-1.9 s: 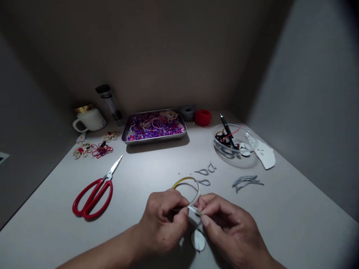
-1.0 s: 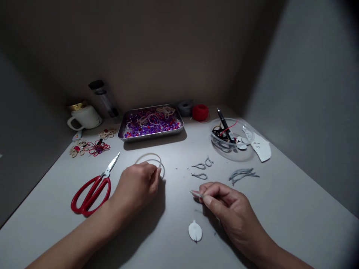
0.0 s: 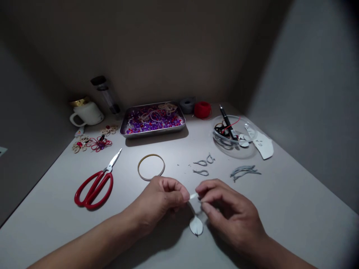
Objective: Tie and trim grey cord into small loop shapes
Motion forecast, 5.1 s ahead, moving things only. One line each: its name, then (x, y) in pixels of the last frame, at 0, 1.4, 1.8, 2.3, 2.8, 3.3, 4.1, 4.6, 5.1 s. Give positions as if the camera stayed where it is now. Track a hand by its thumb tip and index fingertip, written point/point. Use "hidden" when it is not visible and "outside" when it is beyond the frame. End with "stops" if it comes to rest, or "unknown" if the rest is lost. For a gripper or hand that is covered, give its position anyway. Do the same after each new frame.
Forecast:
grey cord loop: (200, 199) (195, 194) (198, 195) (201, 198) (201, 200) (200, 203) (200, 205) (194, 206) (199, 207)
small white tape strip: (194, 197) (198, 189) (201, 190) (204, 195) (203, 196) (202, 199) stops
left hand: (190, 199)/(187, 204) (193, 189)/(194, 199) (197, 192)/(198, 204) (207, 201)/(204, 200) (207, 201)/(203, 205) (203, 201)/(196, 209) (203, 199)/(198, 206) (197, 196)/(194, 204) (198, 200)/(197, 204)
right hand: (205, 204)/(204, 209) (196, 193)/(195, 199) (199, 192)/(199, 199) (204, 196)/(203, 198) (202, 200)/(206, 208) (202, 204)/(200, 210) (204, 200)/(202, 205) (210, 190)/(201, 187) (202, 201)/(203, 205)

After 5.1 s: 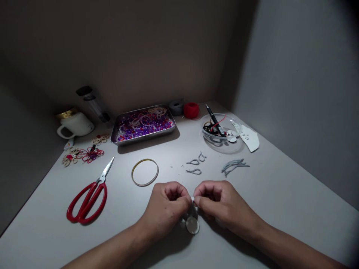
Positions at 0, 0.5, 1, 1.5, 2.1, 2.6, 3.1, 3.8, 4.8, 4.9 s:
grey cord loop: (192, 206) (193, 205) (192, 204) (192, 204) (191, 205) (192, 206) (191, 202) (190, 199) (192, 211) (191, 211)
small white tape strip: (192, 199) (191, 196) (191, 196) (191, 196) (191, 197) (190, 196) (190, 192) (190, 190) (196, 194) (196, 195)
left hand: (191, 200)/(190, 204) (192, 198)/(190, 208) (191, 199)/(191, 209) (189, 199)/(191, 210) (186, 199)/(191, 211) (187, 195)/(188, 207) (185, 194)/(185, 201) (179, 183)/(184, 191) (190, 213)/(189, 225) (190, 213)/(190, 226)
right hand: (194, 200)/(196, 204) (195, 198)/(195, 203) (195, 200)/(194, 206) (194, 200)/(192, 206) (193, 200)/(191, 206) (194, 197)/(193, 203) (195, 192)/(197, 198) (194, 191)/(197, 197) (197, 210)/(195, 211) (197, 210)/(196, 212)

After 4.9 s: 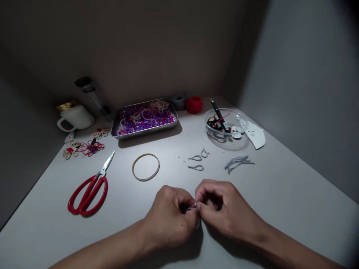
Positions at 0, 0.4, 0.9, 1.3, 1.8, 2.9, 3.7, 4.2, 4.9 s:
grey cord loop: (194, 207) (196, 198) (188, 188) (195, 198) (197, 201) (199, 207) (196, 203) (194, 199) (193, 198)
left hand: (192, 208)/(191, 222) (195, 201)/(196, 208) (190, 187)/(186, 192) (195, 199)/(191, 204) (194, 202)/(193, 208) (196, 216)/(196, 218) (194, 203)/(193, 210) (189, 203)/(193, 201) (187, 199)/(192, 201)
right hand: (199, 206)/(198, 208) (205, 190)/(205, 194) (208, 189)/(216, 207) (198, 198)/(193, 190) (197, 199)/(194, 191) (204, 203)/(195, 205) (198, 203)/(200, 205) (193, 194)/(195, 196) (193, 196)/(193, 197)

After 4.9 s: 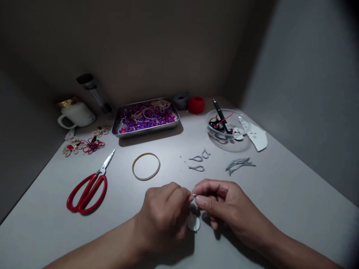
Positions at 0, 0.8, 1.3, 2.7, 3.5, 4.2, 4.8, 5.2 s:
grey cord loop: (193, 199) (200, 202) (204, 205) (200, 179) (200, 189) stops
grey cord strand: (239, 162) (239, 162) (239, 162) (239, 162) (239, 162) (240, 162) (234, 156) (244, 159)
bunch of grey cord strands: (240, 164) (240, 164) (240, 164) (240, 164) (240, 164) (241, 163) (235, 158) (244, 160)
left hand: (187, 200)/(192, 202) (190, 180)/(195, 194) (201, 201)/(202, 206) (185, 178)/(184, 172) (187, 182)/(190, 181) (187, 184)/(189, 186) (194, 184)/(193, 184) (244, 160)/(251, 164)
right hand: (193, 197)/(193, 198) (209, 189)/(215, 207) (196, 187)/(217, 210) (206, 173)/(202, 173) (206, 173)/(202, 161) (254, 155)/(247, 155) (255, 154)/(251, 158) (255, 159)/(246, 158)

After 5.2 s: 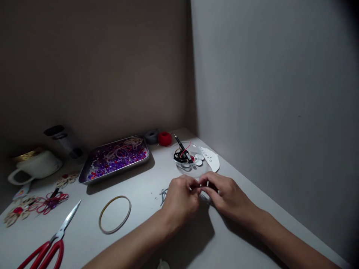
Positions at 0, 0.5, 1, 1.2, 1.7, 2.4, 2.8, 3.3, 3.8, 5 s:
white oval disc: (163, 265) (163, 265) (163, 265) (163, 265) (163, 265) (163, 265) (163, 265) outside outside outside
grey cord strand: (200, 187) (193, 184) (166, 175) (153, 195) (146, 256) (120, 231) (122, 240) (124, 234) (124, 234) (153, 263)
grey cord strand: hidden hidden (177, 187) (165, 203) (165, 249) (191, 208) (192, 202) stops
bunch of grey cord strands: (201, 188) (196, 188) (204, 186) (209, 188) stops
left hand: (199, 188)/(203, 191) (192, 187)/(193, 192) (167, 169)/(160, 172) (153, 187)/(147, 193) (147, 234)/(141, 244) (124, 235)/(119, 241) (127, 236)/(123, 245) (130, 237)/(125, 245) (130, 236)/(126, 244) (151, 257)/outside
right hand: (205, 186)/(199, 186) (194, 187)/(190, 180) (210, 181)/(203, 180) (208, 182)/(202, 177) (173, 240)/(166, 232) (195, 200)/(190, 189) (175, 250)/(168, 251) outside outside (146, 257)/(152, 257)

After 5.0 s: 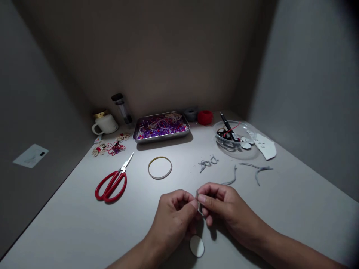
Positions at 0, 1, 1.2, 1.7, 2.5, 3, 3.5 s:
red-handled scissors: (115, 181) (124, 174) (138, 194) (177, 208) (198, 209) (200, 213) (202, 216)
grey cord strand: (199, 203) (198, 193) (200, 193) (205, 189) (213, 189) (212, 194) (213, 195)
left hand: (197, 199)/(196, 209) (132, 178)/(127, 163) (144, 195)/(143, 179) (197, 235)/(195, 207) (193, 225)/(196, 187) (190, 233)/(199, 191) (202, 237)/(205, 196)
right hand: (196, 196)/(198, 200) (203, 185)/(205, 185) (205, 184)/(208, 187) (209, 181)/(211, 186) (216, 184)/(215, 184) (214, 189)/(211, 192) (214, 190)/(211, 194)

